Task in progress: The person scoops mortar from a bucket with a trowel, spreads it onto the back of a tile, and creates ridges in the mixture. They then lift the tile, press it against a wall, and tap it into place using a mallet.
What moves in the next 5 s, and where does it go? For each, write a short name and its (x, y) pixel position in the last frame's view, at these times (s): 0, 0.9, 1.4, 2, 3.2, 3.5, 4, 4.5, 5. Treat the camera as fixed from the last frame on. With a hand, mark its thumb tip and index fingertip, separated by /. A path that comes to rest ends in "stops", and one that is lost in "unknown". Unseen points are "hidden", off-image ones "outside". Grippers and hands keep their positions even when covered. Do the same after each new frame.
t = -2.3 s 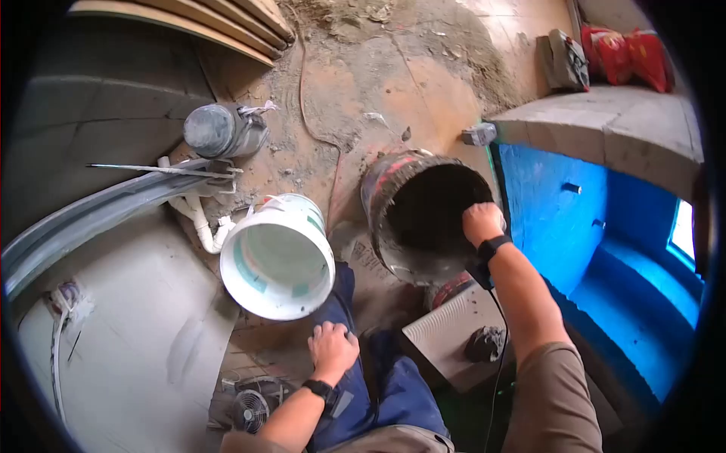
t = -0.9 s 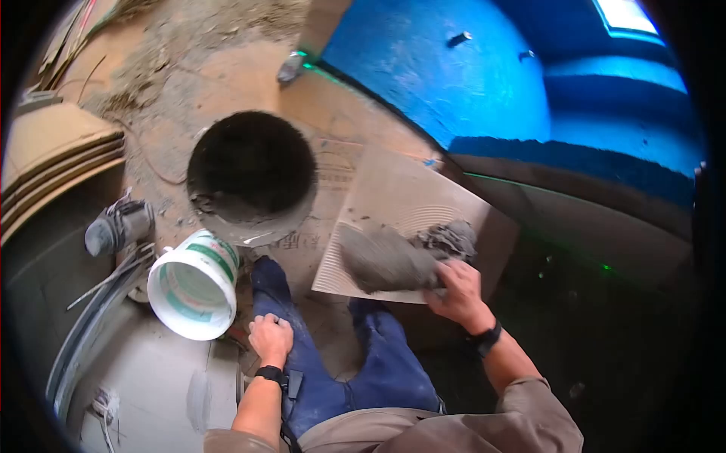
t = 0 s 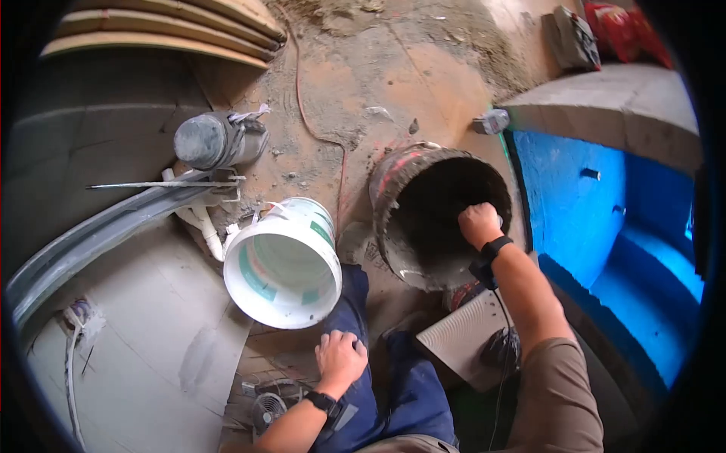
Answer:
mortar trowel: hidden (433, 206) (524, 364) (490, 215) (445, 231) (521, 366) (543, 376) (518, 374) (509, 373)
left hand: (358, 345)/(354, 343) (363, 346)/(359, 343) (384, 355)/(377, 352) (370, 348)/(362, 347) (363, 346)/(356, 344) (383, 353)/(374, 351) (407, 359)/(405, 347) (429, 358)/(441, 327) (428, 356)/(436, 322)
right hand: (468, 224)/(470, 227) (450, 249)/(452, 242) (514, 394)/(524, 390) (507, 249)/(508, 247) (469, 281)/(471, 270) (521, 388)/(535, 380) (529, 398)/(525, 397) (511, 383)/(501, 387) (496, 391)/(488, 391)

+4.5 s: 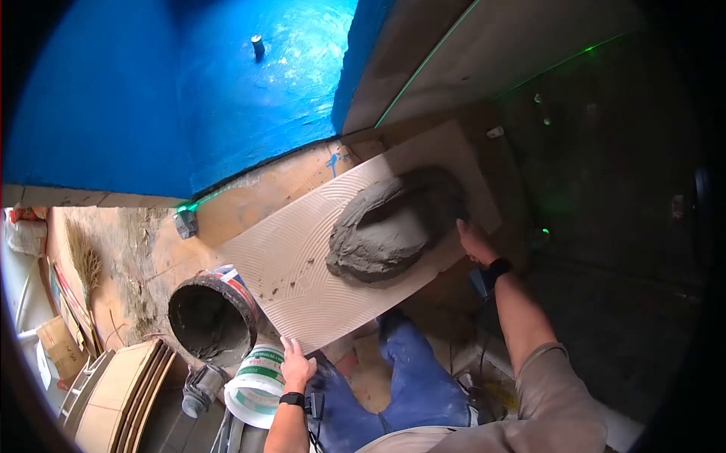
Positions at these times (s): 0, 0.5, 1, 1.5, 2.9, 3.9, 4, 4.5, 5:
mortar trowel: (449, 204) (399, 258) (393, 293) (446, 254) (469, 164) (474, 217) (486, 222) (454, 259) (405, 254)
right hand: (457, 222)/(460, 237) (408, 292)/(420, 290) (409, 310)/(406, 329) (458, 278)/(456, 296) (480, 176)/(484, 182) (479, 235)/(479, 249) (489, 242)/(485, 261) (472, 279)/(464, 295) (417, 269)/(407, 288)

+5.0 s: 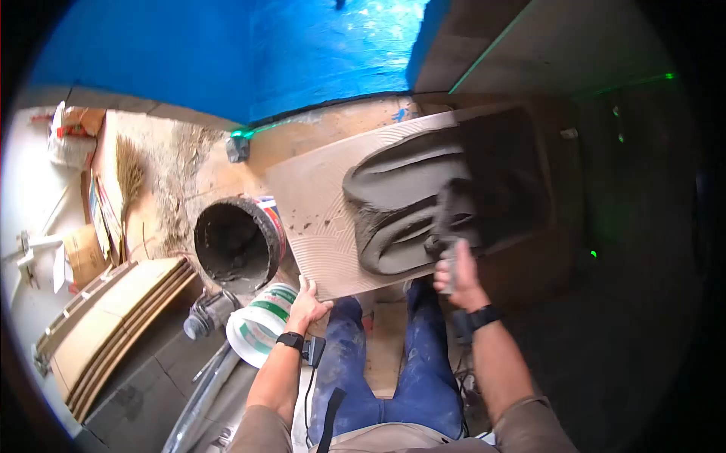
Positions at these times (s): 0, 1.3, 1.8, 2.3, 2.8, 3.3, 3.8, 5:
mortar trowel: (454, 217) (336, 196) (462, 198) (450, 254) (439, 277) (290, 269) (223, 242) (217, 256)
left hand: (332, 302)/(312, 278) (326, 305)/(309, 282) (325, 307)/(309, 282) (324, 305)/(310, 281) (309, 306)/(307, 296) (305, 354)/(299, 349) (281, 344)/(280, 344) (281, 340)/(281, 339)
right hand: (463, 238)/(446, 256) (354, 208)/(346, 232) (481, 210)/(476, 234) (454, 279)/(457, 294) (446, 305)/(465, 309) (320, 301)/(344, 291) (228, 236)/(232, 233) (229, 268)/(235, 260)

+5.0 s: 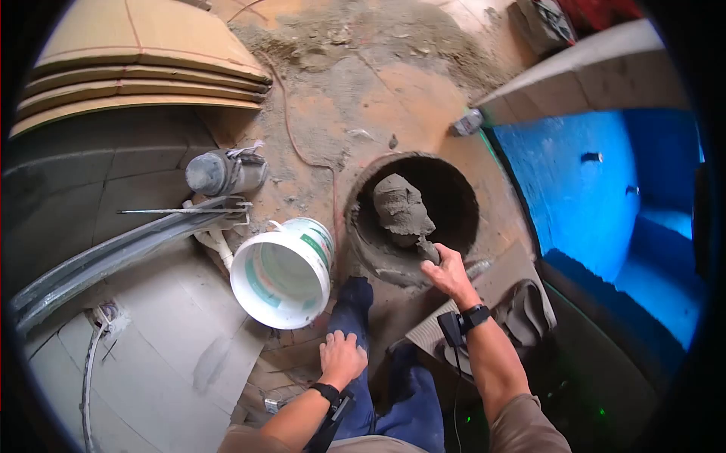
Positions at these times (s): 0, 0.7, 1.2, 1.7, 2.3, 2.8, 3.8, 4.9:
mortar trowel: (407, 217) (491, 320) (441, 262) (394, 212) (518, 344) (526, 377) (463, 364) (530, 302)
left hand: (359, 349)/(352, 343) (369, 357)/(361, 349) (355, 338)/(350, 331) (359, 332)/(353, 327) (377, 356)/(368, 346) (360, 394)/(349, 385) (306, 382)/(302, 376) (310, 388)/(310, 385)
right hand: (423, 263)/(426, 256) (471, 363)/(485, 360) (418, 239)/(422, 240) (400, 232)/(407, 233) (503, 381)/(513, 376) (519, 393)/(505, 398) (459, 387)/(470, 384) (526, 330)/(533, 331)

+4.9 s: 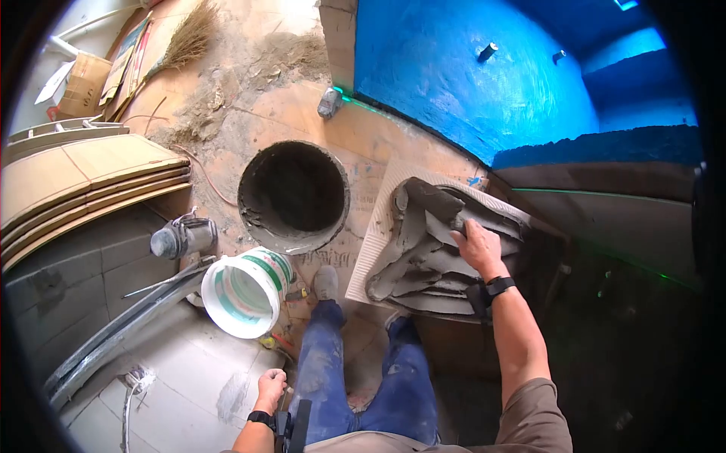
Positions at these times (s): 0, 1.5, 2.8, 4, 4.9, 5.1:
mortar trowel: (438, 205) (381, 308) (449, 227) (505, 320) (527, 299) (482, 267)
left hand: (283, 375)/(285, 373) (283, 371)/(283, 370) (252, 353)/(252, 352) (343, 334)/(337, 332) (310, 340)/(306, 339) (327, 353)/(322, 352)
right hand: (454, 234)/(468, 232) (397, 328)/(401, 347) (447, 256)/(453, 261) (504, 342)/(503, 341) (526, 310)/(512, 314) (478, 291)/(473, 302)

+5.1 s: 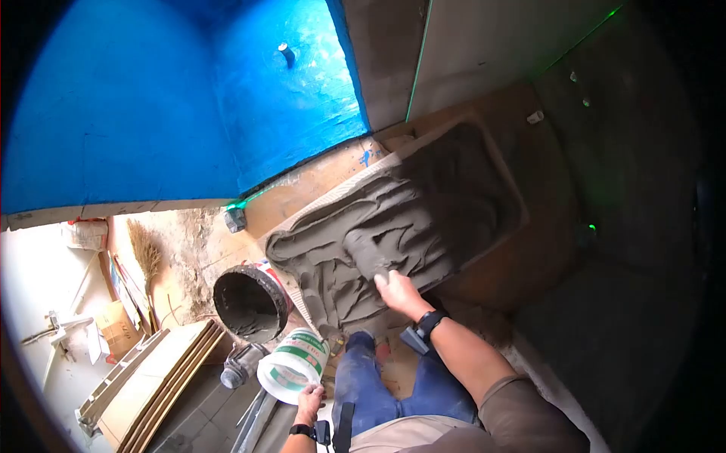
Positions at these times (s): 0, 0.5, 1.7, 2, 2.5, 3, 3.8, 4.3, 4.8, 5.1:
mortar trowel: (366, 255) (484, 145) (421, 160) (355, 197) (327, 214) (341, 179) (400, 165) (328, 178) (486, 164) (493, 178)
left hand: (322, 387)/(323, 388) (335, 378)/(337, 378) (345, 403)/(348, 403) (324, 404)/(327, 403) (328, 412)/(331, 412) (321, 419)/(324, 418) (306, 413)/(315, 415) (319, 410)/(326, 413) (339, 397)/(342, 399) (315, 393)/(320, 395)
right hand: (378, 278)/(391, 284) (492, 171)/(501, 168) (429, 180)/(442, 189) (369, 213)/(390, 212) (343, 232)/(361, 227) (349, 198)/(370, 197) (408, 180)/(413, 201) (347, 189)/(359, 207) (487, 184)/(487, 195) (492, 201)/(493, 214)

